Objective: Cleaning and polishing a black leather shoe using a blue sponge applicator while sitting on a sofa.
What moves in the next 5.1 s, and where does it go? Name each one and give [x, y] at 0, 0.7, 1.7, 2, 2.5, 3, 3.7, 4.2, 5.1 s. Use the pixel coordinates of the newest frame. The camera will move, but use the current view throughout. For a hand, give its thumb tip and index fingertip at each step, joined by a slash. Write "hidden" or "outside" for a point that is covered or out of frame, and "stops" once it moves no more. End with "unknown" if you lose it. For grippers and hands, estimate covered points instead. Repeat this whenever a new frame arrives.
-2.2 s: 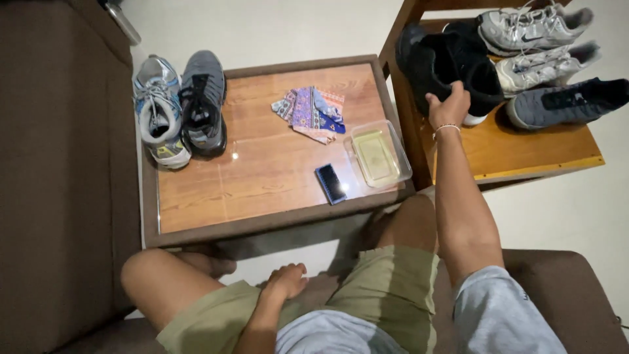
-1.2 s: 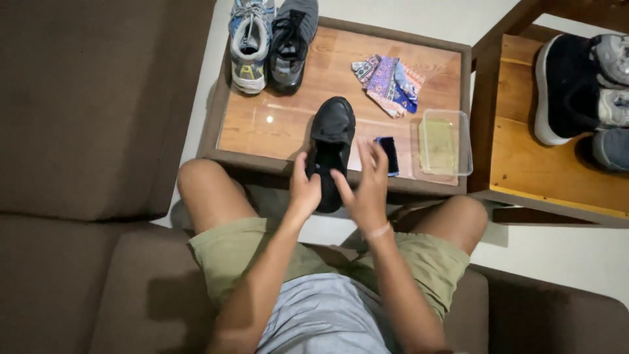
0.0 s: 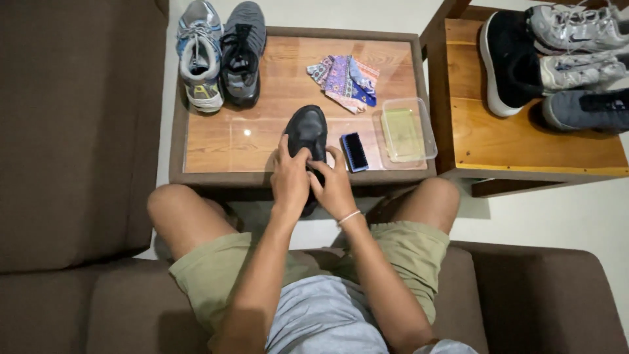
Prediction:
black leather shoe: [307, 148] [302, 150] [318, 162] [317, 163] [323, 178] [339, 196] [347, 177] [348, 195] [345, 194]
blue shoe polishing applicator: [354, 151] [364, 153] [328, 163] [316, 178] [316, 201] [347, 220] [384, 191] [363, 221] [348, 229]
left hand: [302, 173]/[307, 162] [324, 186]/[307, 172] [295, 185]/[290, 185] [294, 190]/[288, 192] [294, 208]/[289, 210] [318, 244]/[299, 190] [321, 212]/[307, 172] [317, 229]/[313, 206] [312, 230]/[307, 200]
right hand: [310, 174]/[309, 162] [358, 156]/[376, 153] [319, 178]/[313, 158] [310, 195]/[301, 177] [308, 214]/[299, 205] [332, 229]/[336, 217] [369, 198]/[382, 178] [349, 227]/[353, 218] [336, 237]/[337, 229]

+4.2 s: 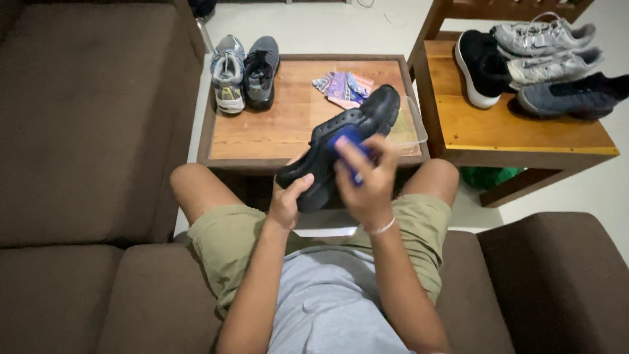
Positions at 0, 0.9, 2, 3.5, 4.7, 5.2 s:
black leather shoe: [339, 145] [338, 149] [323, 161] [336, 169] [333, 166] [331, 163]
blue shoe polishing applicator: [350, 155] [338, 166] [365, 149] [398, 147] [384, 154] [384, 150]
left hand: [314, 174]/[311, 158] [311, 180]/[307, 157] [300, 185]/[299, 160] [308, 198]/[309, 167] stops
right hand: [339, 162]/[338, 142] [329, 174]/[327, 156] [352, 152]/[357, 133] [382, 148]/[394, 129] [369, 157]/[378, 141] [373, 150]/[382, 132]

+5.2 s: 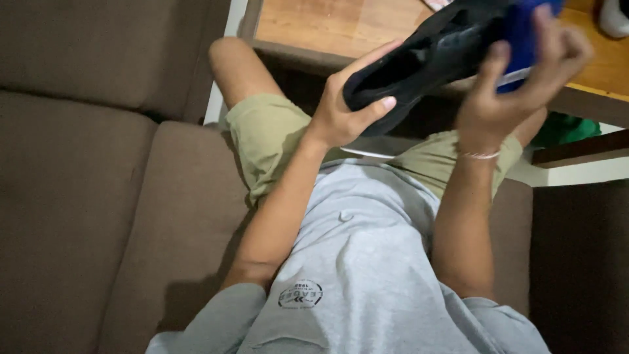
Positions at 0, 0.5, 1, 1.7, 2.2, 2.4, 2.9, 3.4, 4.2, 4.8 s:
black leather shoe: [437, 51] [447, 55] [430, 59] [436, 57] [435, 52] [431, 56] [430, 64] [443, 66] [420, 65] [422, 59]
blue shoe polishing applicator: [526, 41] [543, 41] [523, 44] [463, 73] [496, 58] [492, 57] [491, 48] [532, 15] [485, 69] [396, 114]
left hand: [391, 97]/[396, 45] [391, 104]/[396, 51] [382, 101]/[389, 50] [389, 107]/[395, 50] [386, 116]/[392, 54] [384, 117]/[390, 64] [386, 123]/[395, 77] [388, 125]/[400, 92] [368, 107]/[366, 72] [353, 99]/[355, 77]
right hand: [505, 40]/[540, 9] [526, 44]/[563, 11] [504, 47]/[544, 18] [437, 85]/[462, 59] [475, 63]/[504, 35] [471, 62]/[505, 31] [472, 54]/[488, 23] [506, 23]/outside [462, 73]/[493, 44] [380, 124]/[383, 105]

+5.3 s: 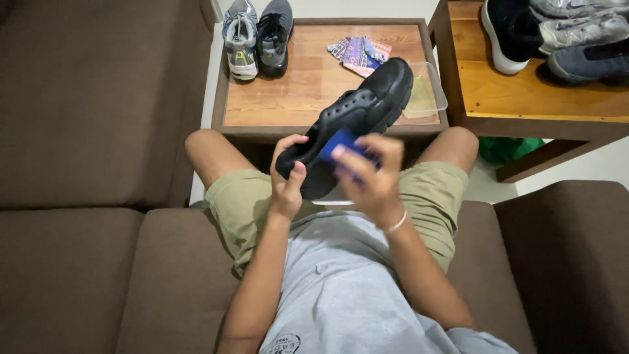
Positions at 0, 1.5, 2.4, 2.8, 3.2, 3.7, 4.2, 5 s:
black leather shoe: [347, 123] [337, 130] [342, 129] [338, 132] [344, 131] [350, 129] [362, 154] [373, 117]
blue shoe polishing applicator: [348, 154] [405, 110] [384, 120] [378, 127] [375, 133] [404, 121] [406, 118] [420, 115]
left hand: [297, 162]/[302, 140] [305, 169]/[298, 145] [307, 172]/[303, 145] [300, 167]/[299, 141] [310, 168]/[304, 141] [338, 185]/[312, 169] [353, 192]/[350, 195] [376, 164]/[371, 144]
right hand: [340, 167]/[336, 151] [393, 113]/[409, 91] [370, 124]/[383, 101] [364, 133]/[374, 110] [365, 141]/[370, 120] [392, 128]/[405, 106] [395, 126]/[395, 103] [427, 113]/[432, 98]

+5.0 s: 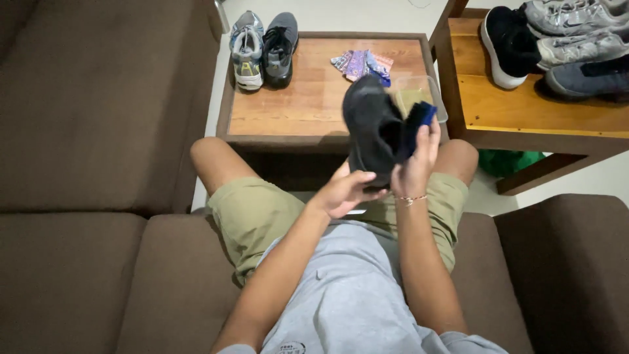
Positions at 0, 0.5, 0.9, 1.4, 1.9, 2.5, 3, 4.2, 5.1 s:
black leather shoe: [374, 130] [314, 75] [319, 103] [354, 137] [355, 135] [319, 116] [293, 118] [298, 127] [303, 126]
blue shoe polishing applicator: [419, 128] [363, 116] [380, 124] [377, 107] [392, 96] [343, 125] [351, 139] [346, 155] [352, 151]
left hand: [376, 175]/[371, 155] [316, 107]/[329, 97] [315, 136]/[326, 131] [338, 145]/[346, 131] [336, 143]/[346, 125] [349, 162]/[326, 112] [298, 151]/[290, 103] [307, 155]/[304, 119] [304, 150]/[304, 120]
right hand: [425, 126]/[430, 112] [365, 122]/[376, 98] [376, 138]/[382, 110] [364, 123]/[360, 102] [386, 104]/[394, 75] [334, 136]/[334, 109] [339, 150]/[340, 127] [335, 166]/[343, 139] [340, 160]/[342, 136]

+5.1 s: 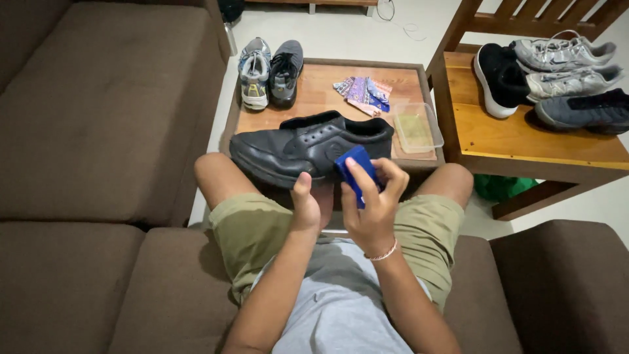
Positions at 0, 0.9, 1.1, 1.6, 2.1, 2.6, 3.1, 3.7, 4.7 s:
black leather shoe: [310, 148] [303, 150] [301, 150] [317, 160] [324, 160] [324, 162] [329, 163] [330, 156] [323, 156]
blue shoe polishing applicator: [358, 174] [365, 166] [394, 156] [370, 167] [360, 169] [354, 179] [353, 169] [369, 178] [371, 185]
left hand: [310, 171]/[311, 142] [294, 171]/[301, 145] [287, 171]/[297, 147] [324, 188]/[318, 151] [326, 194]/[325, 147] [339, 211]/[338, 159] [332, 189]/[331, 145] [356, 197]/[330, 142] [333, 182]/[314, 143]
right hand: [346, 183]/[349, 159] [352, 176]/[357, 155] [387, 162]/[399, 139] [358, 174]/[365, 152] [351, 180]/[355, 156] [345, 192]/[342, 167] [344, 182]/[347, 154] [357, 187]/[364, 163] [361, 192]/[370, 169]

